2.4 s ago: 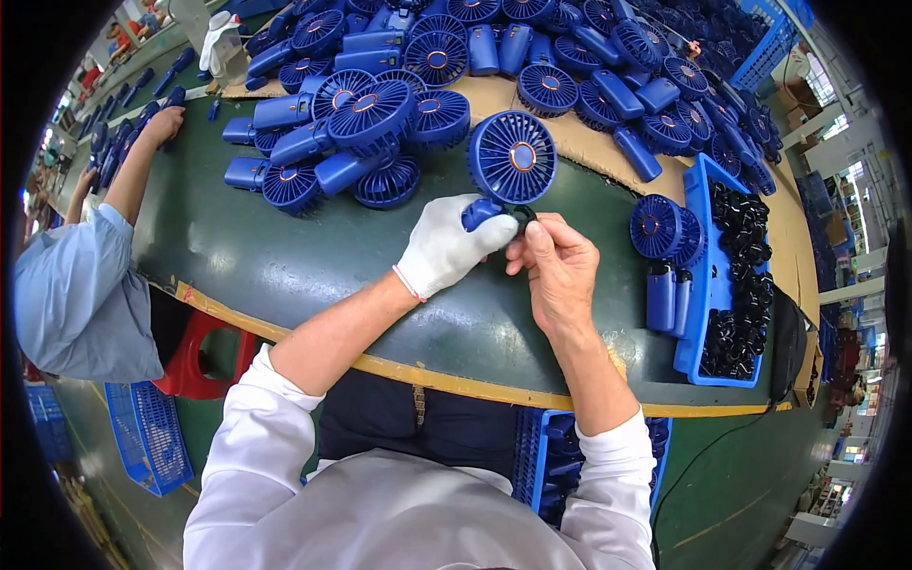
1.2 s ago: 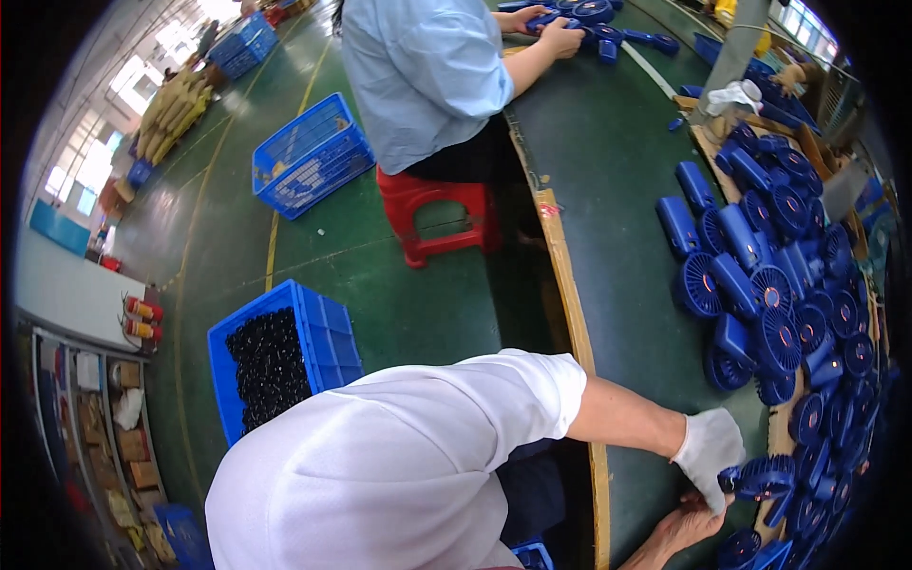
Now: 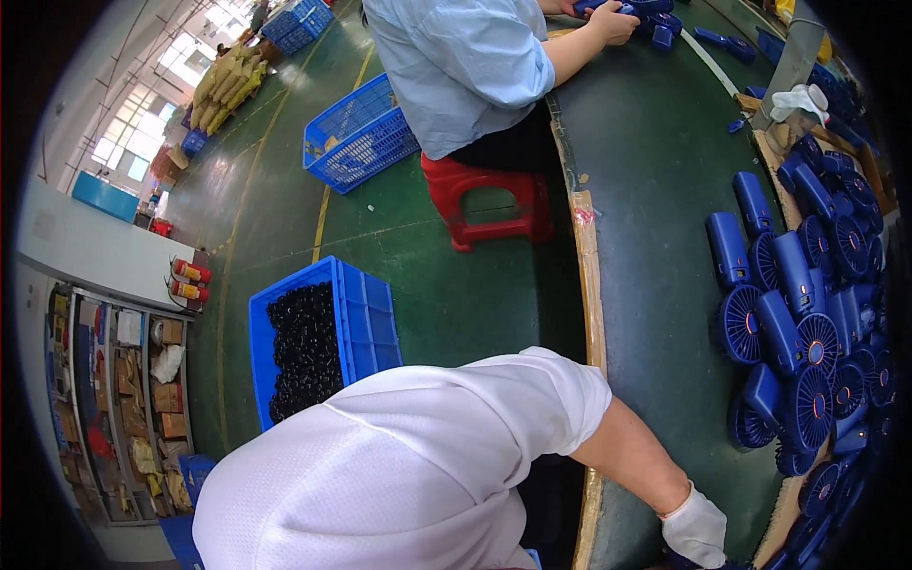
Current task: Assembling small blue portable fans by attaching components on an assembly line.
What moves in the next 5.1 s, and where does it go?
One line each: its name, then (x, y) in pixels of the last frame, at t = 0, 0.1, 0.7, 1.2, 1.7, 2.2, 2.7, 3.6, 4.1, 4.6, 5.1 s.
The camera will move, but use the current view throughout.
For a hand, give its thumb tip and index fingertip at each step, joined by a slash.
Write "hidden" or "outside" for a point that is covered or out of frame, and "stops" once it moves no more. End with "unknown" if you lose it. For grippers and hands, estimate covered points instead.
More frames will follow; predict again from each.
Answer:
blue portable fan: (712, 564) (713, 564) (717, 560) (717, 558) (699, 559) (722, 563) (725, 565) (713, 566) outside stops
blue portable fan: (794, 403) (794, 403) (794, 403) (794, 403) (794, 403) (794, 403) (794, 403) (794, 403) (794, 403) (794, 403) (784, 422)
left hand: (710, 563)/(692, 560) (709, 563)/(693, 560) (716, 558)/(700, 556) (717, 558)/(696, 558) outside/(686, 559) outside/(690, 561) outside/(685, 559) (650, 564)/(682, 544) (660, 550)/(682, 539) (704, 493)/(765, 497) (751, 417)/(784, 383)
right hand: (696, 569)/(706, 563) (696, 568)/(706, 568) (703, 567)/outside (705, 566)/(712, 560) outside (709, 569)/(712, 565) (713, 569)/(718, 562) (699, 548)/(715, 545) outside (705, 560)/outside (709, 541)/(723, 552)

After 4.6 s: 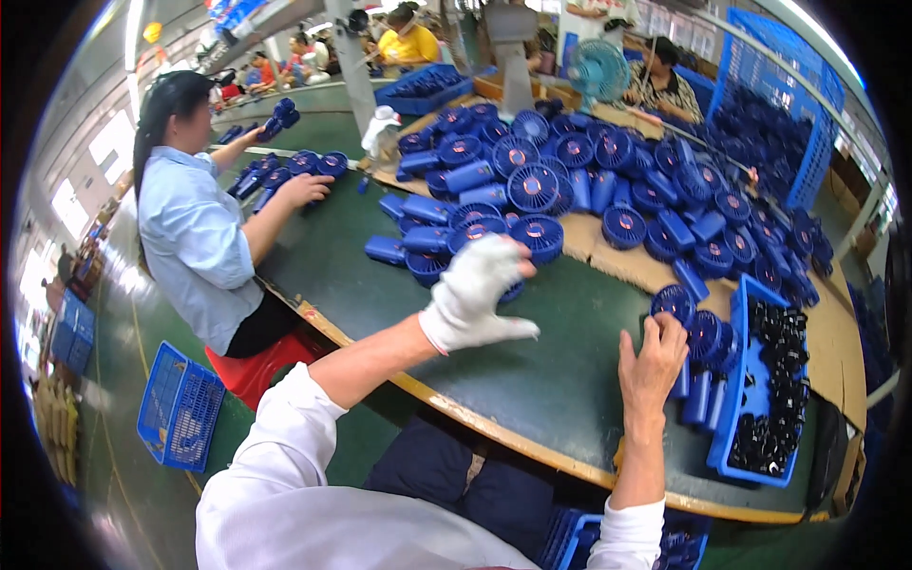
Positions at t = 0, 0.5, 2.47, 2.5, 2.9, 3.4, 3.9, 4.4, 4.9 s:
blue portable fan: (476, 238) (510, 247) (608, 340) (607, 340) (607, 340) (608, 340) (609, 340) (607, 339) (608, 321)
small black plastic cap: hidden hidden hidden hidden hidden hidden (777, 366) (655, 306) (671, 315)
left hand: (522, 326)/(528, 267) (493, 275)/(481, 240) (598, 358)/(583, 333) (598, 357)/(583, 332) (599, 358)/(584, 333) (599, 358)/(583, 333) (597, 357)/(585, 332) (594, 356)/(579, 330) (596, 343)/(565, 332)
right hand: (625, 338)/(645, 320) (608, 334)/(626, 319) (752, 383)/(753, 380) (750, 384)/(751, 380) (746, 392)/(746, 389) (745, 385)/(745, 379) (779, 362)/(770, 363) (650, 312)/(652, 308) (666, 318)/(670, 318)

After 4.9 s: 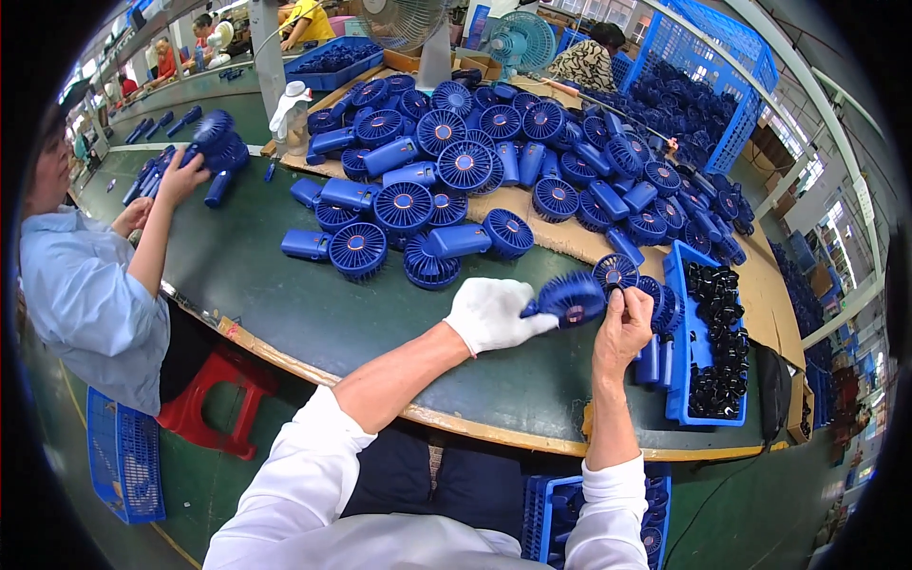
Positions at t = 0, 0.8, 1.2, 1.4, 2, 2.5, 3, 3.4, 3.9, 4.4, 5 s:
blue portable fan: (561, 301) (549, 289) (540, 279) (529, 272) (553, 299) (587, 297) (597, 292) stops
blue portable fan: (489, 237) (489, 237) (489, 237) (489, 237) (489, 237) (489, 237) (492, 240) (518, 285) (549, 333) (562, 356) (562, 354)
small black plastic cap: (618, 288) (560, 311) (523, 300) (513, 295) hidden hidden hidden hidden hidden hidden hidden
left hand: (548, 322)/(513, 314) (535, 290)/(536, 338) (542, 304)/(526, 326) (536, 299)/(519, 323) (533, 305)/(535, 351) (539, 309)/(530, 294) (498, 280)/(490, 250) (516, 315)/(515, 283) (544, 360)/(522, 327) (541, 378)/(536, 345) (553, 373)/(522, 348)
right hand: (614, 291)/(617, 291) (556, 321)/(561, 313) (525, 327)/(530, 316) (528, 323)/(538, 316) (554, 310)/(524, 319) (561, 312)/(576, 293) (594, 313)/(613, 310) (659, 315)/(676, 314) (684, 338)/(684, 339) (682, 333)/(687, 334) (709, 328)/(709, 320)

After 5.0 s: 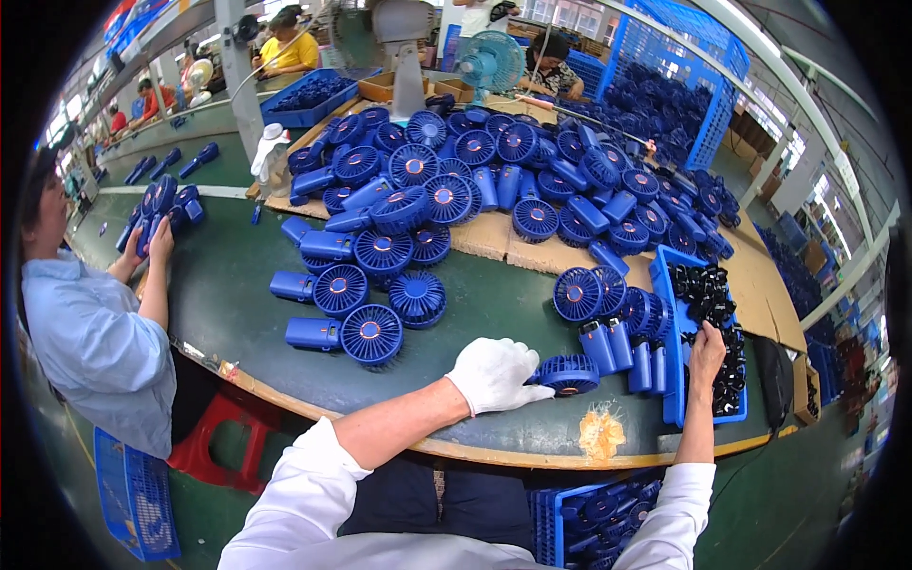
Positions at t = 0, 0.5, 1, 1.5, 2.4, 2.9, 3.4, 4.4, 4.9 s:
blue portable fan: (553, 375) (510, 297) (548, 326) (533, 315) (517, 305) (541, 323) (541, 321) (552, 315) (549, 321)
small black plastic cap: (703, 326) (590, 323) (552, 336) (530, 335) (499, 330) (528, 347) (525, 339) (542, 327) (531, 335)
left hand: (546, 394)/(514, 372) (529, 330)/(528, 322) (542, 345)/(529, 378) (523, 333)/(518, 361) (516, 334)/(512, 345) (517, 325)/(527, 372) (509, 317)/(523, 366) (507, 314)/(541, 341) (538, 367)/(536, 372)
right hand: (701, 329)/(702, 322) (599, 323)/(593, 306) (548, 335)/(557, 331) (523, 350)/(527, 338) (493, 364)/(507, 329) (535, 336)/(516, 338) (536, 329)/(516, 346) (529, 349)/(518, 322) (543, 328)/(511, 333)

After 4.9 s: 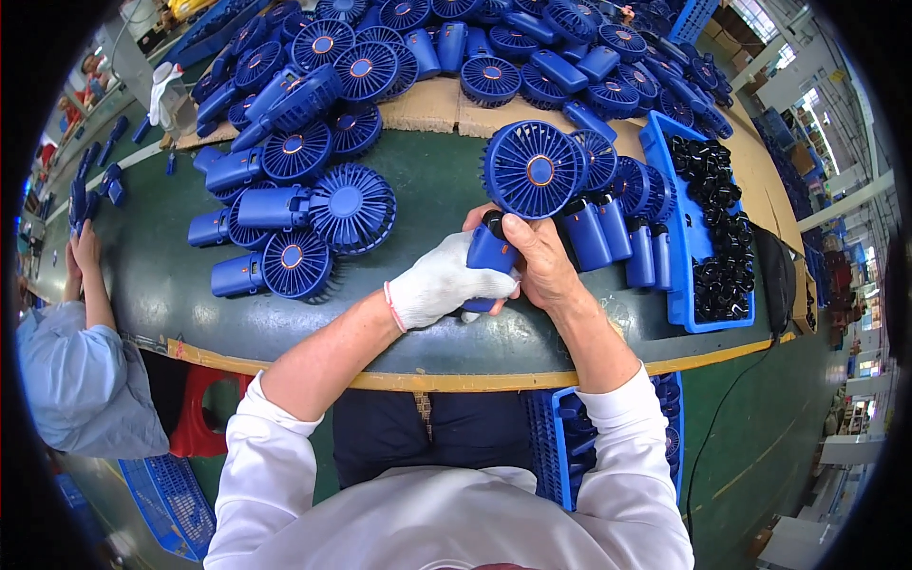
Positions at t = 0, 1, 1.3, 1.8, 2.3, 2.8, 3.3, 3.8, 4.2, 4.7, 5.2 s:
blue portable fan: (519, 204) (559, 222) (547, 197) (537, 189) (546, 184) (536, 189) stops
blue portable fan: (326, 208) (326, 208) (326, 208) (326, 208) (329, 199) (522, 300) (522, 336) (532, 334) (512, 247) (458, 198) (474, 198)
small black plastic cap: (497, 224) (519, 229) (525, 231) hidden hidden hidden hidden hidden hidden hidden hidden
small black plastic cap: hidden hidden hidden hidden hidden hidden hidden hidden (721, 195) (458, 251) (460, 238)
left hand: (511, 267)/(510, 270) (505, 267)/(508, 218) (517, 272)/(503, 238) (508, 313)/(502, 276) (331, 246)/(316, 182) (497, 329)/(490, 289) (511, 365)/(497, 307) (518, 356)/(495, 322) (510, 285)/(475, 278) (447, 217)/(463, 245) (487, 244)/(466, 259)
right hand: (511, 214)/(471, 222) (519, 247)/(501, 215) (510, 248)/(495, 216) (523, 217)/(547, 208) (542, 197)/(562, 195) (674, 219)/(682, 209) (678, 211)/(677, 212) (684, 210)/(687, 208) (712, 199)/(716, 199) (477, 274)/(470, 271) (481, 270)/(496, 257)

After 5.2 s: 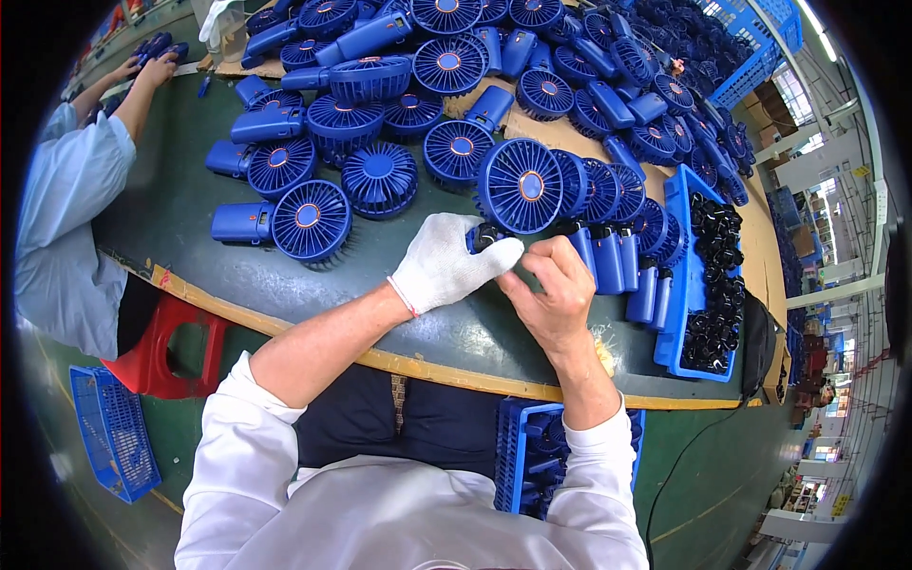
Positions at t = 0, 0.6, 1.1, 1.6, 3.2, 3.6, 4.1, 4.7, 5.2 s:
blue portable fan: (510, 202) (521, 225) (530, 235) (527, 219) hidden hidden hidden hidden hidden
blue portable fan: (466, 142) (466, 142) (466, 142) (466, 142) (466, 142) (466, 142) (466, 142) (520, 177) (551, 226)
small black plastic cap: (487, 237) (512, 246) hidden hidden hidden hidden hidden hidden hidden
left hand: (515, 248)/(486, 258) (487, 206)/(518, 269) (485, 228)/(502, 231) (477, 208)/(493, 215) (425, 181)/(438, 179) (487, 230)/(491, 222) (487, 246)/(482, 237) (546, 253)/(509, 226) (561, 237)/(542, 192)
right hand: (500, 273)/(519, 264) (540, 232)/(500, 268) (507, 260)/(534, 219) (528, 262)/(555, 242) (522, 507)/(535, 510) (591, 501)/(603, 511) (693, 315)/(704, 313) (682, 297)/(693, 291) (684, 293)/(690, 286)

